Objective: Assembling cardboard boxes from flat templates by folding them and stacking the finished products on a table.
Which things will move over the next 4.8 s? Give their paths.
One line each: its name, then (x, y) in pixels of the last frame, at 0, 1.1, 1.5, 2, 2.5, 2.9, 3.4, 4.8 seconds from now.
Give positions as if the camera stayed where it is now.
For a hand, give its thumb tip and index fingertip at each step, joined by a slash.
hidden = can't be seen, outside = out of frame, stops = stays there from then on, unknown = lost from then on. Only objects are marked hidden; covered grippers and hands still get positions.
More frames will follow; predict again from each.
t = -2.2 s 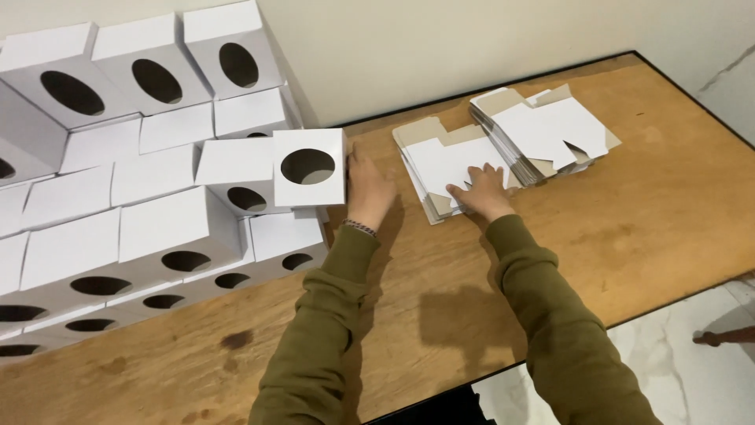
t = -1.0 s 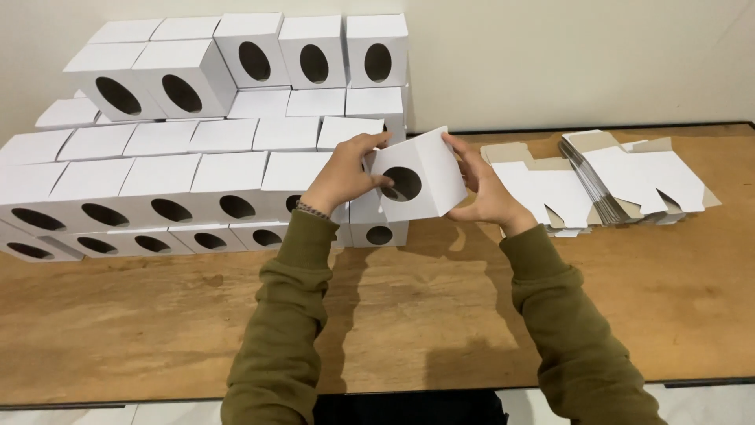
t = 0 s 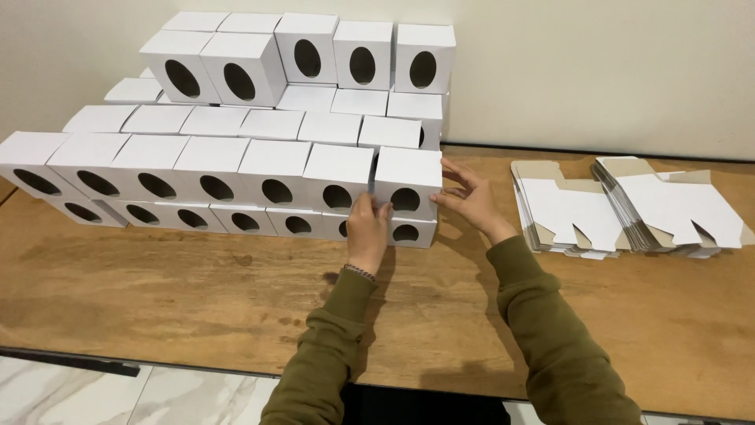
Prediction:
white assembled box with oval window: (408, 185) (389, 177) stops
white cardboard box template with oval window: (571, 210) (571, 210) (574, 204) (571, 206) (567, 212) (579, 199) (538, 133) (463, 166)
left hand: (389, 207)/(374, 202) (576, 236)/(558, 220) (569, 241)/(552, 225) (565, 242)/(549, 226) (551, 251)/(545, 232) (553, 234)/(536, 204) (484, 208)/(475, 155) (419, 196)/(416, 190)
right hand: (432, 201)/(443, 160) (588, 240)/(602, 231) (600, 247)/(599, 240) (592, 247)/(596, 241) (575, 248)/(587, 250) (597, 237)/(600, 244) (569, 213)/(556, 202) (500, 199)/(520, 161)

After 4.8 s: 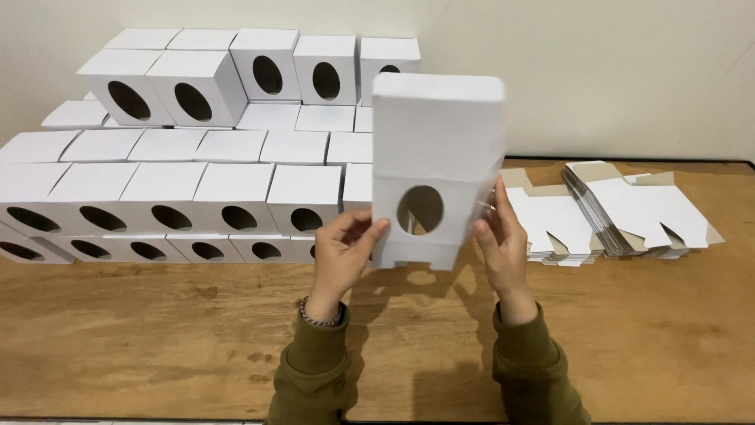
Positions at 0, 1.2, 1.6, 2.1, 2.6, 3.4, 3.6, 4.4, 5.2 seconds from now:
white cardboard box template with oval window: (434, 189) (429, 178) (413, 180) (426, 186) (399, 190) (425, 205) (427, 208) (419, 196) (431, 205)
left hand: (390, 222)/(388, 216) (425, 253)/(359, 177) (412, 247)/(379, 182) (438, 286)/(433, 240) (403, 256)/(405, 226) (404, 257)/(415, 236) (403, 251)/(414, 246) (394, 237)/(400, 232) (404, 267)/(386, 237)
right hand: (474, 222)/(493, 180) (477, 229)/(444, 191) (454, 251)/(467, 192) (496, 260)/(480, 213) (478, 259)/(479, 232) (464, 250)/(471, 254) (464, 246)/(467, 262) (481, 269)/(493, 225) (505, 278)/(513, 261)

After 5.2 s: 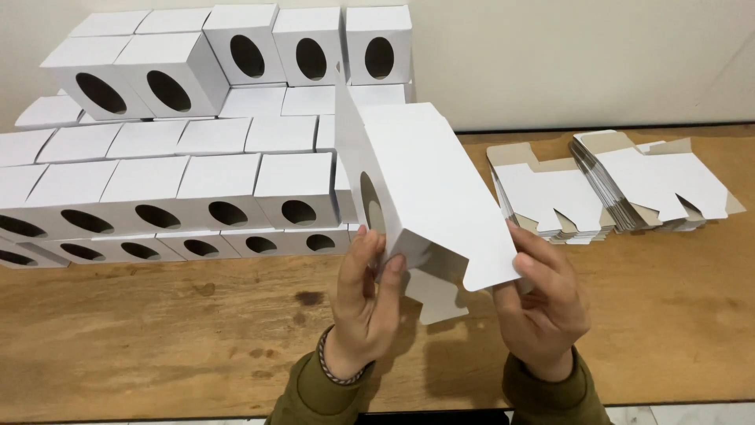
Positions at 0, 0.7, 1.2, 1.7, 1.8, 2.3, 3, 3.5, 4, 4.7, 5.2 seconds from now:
white cardboard box template with oval window: (422, 198) (437, 207) (446, 206) (470, 191) (468, 191) (458, 189) (438, 183) (453, 220) (445, 217) (474, 201) (435, 205)
left hand: (396, 265)/(374, 235) (409, 293)/(401, 216) (427, 313)/(435, 244) (452, 277)/(433, 232) (458, 261)/(457, 218) (437, 251)/(442, 243) (408, 239)/(407, 239) (427, 256)/(409, 218) (413, 268)/(417, 211) (454, 306)/(446, 215) (428, 257)/(424, 261)
right hand: (508, 272)/(517, 256) (526, 246)/(506, 246) (486, 256)/(518, 259) (503, 231)/(485, 214) (494, 234)/(478, 218) (463, 236)/(458, 237) (497, 268)/(497, 208) (472, 279)/(492, 248) (523, 251)/(480, 260) (496, 243)/(501, 233) (460, 244)/(460, 248)

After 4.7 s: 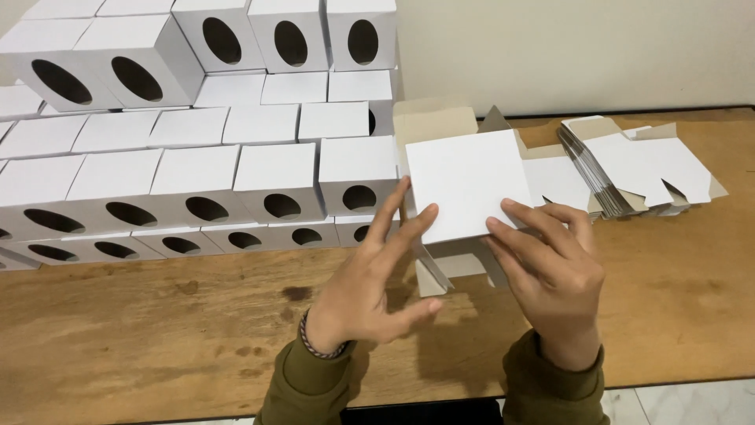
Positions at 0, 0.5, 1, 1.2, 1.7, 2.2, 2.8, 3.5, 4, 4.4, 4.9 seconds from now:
white cardboard box template with oval window: (465, 192) (424, 197) (441, 188) (437, 192) (445, 189) (435, 208) (452, 215) (431, 216) (430, 211) (453, 204) (464, 182)
left hand: (445, 303)/(436, 208) (417, 252)/(414, 256) (420, 242)/(414, 255) (416, 247)/(409, 264) (417, 243)/(406, 245) (427, 255)/(413, 224) (423, 281)/(476, 245) (446, 295)/(441, 250) (429, 284)/(441, 247) (433, 277)/(460, 257) (478, 299)/(457, 249)
right hand: (487, 235)/(492, 226) (450, 237)/(451, 241) (485, 220)/(486, 223) (475, 224)/(478, 230) (509, 234)/(502, 214) (477, 251)/(473, 234) (525, 244)/(508, 239) (478, 251)/(471, 252) (483, 235)/(445, 239) (470, 252)/(502, 249) (474, 223)/(478, 215)

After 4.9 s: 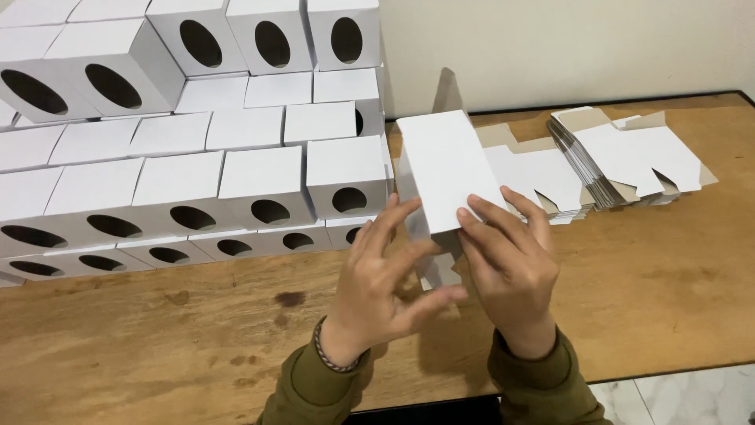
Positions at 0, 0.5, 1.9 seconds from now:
white cardboard box template with oval window: (446, 183) (398, 189) (414, 191)
left hand: (463, 302)/(441, 251) (399, 253)/(402, 251) (404, 255)/(377, 210)
right hand: (458, 224)/(462, 216) (417, 242)/(409, 240) (459, 261)/(449, 268)

